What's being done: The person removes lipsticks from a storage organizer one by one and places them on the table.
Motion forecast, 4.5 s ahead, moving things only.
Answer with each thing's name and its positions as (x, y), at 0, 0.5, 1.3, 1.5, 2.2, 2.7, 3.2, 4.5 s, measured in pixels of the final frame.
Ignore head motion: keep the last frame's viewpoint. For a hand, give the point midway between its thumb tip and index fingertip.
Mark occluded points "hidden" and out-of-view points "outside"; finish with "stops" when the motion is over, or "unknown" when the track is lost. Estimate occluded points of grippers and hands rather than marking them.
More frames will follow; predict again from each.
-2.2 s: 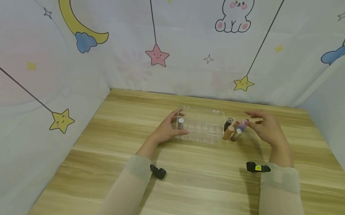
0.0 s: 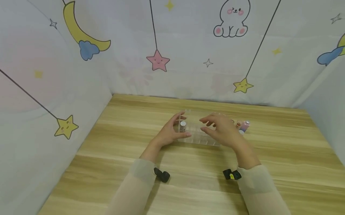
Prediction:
reddish-brown lipstick with silver cap: (183, 127) (183, 127) (183, 127) (183, 128) (183, 128) (183, 126) (183, 124) (192, 120)
right hand: (197, 124) (188, 125) (181, 124) (181, 124) (181, 126) (180, 123) (181, 121) (191, 115)

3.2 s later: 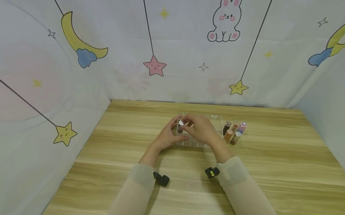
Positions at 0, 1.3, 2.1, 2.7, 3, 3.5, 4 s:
reddish-brown lipstick with silver cap: (181, 127) (189, 123) (199, 123) (210, 123) (213, 124) (219, 123) (227, 121)
right hand: (178, 124) (188, 118) (198, 119) (209, 120) (212, 119) (217, 119) (225, 117)

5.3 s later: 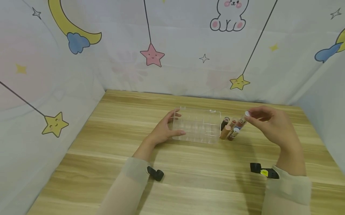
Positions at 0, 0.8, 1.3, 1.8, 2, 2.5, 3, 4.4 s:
reddish-brown lipstick with silver cap: (243, 120) (247, 126) (245, 129) (244, 130) (244, 131) (242, 133) stops
right hand: (242, 115) (245, 122) (243, 125) (243, 127) (242, 129) (240, 130) (240, 132) (242, 130)

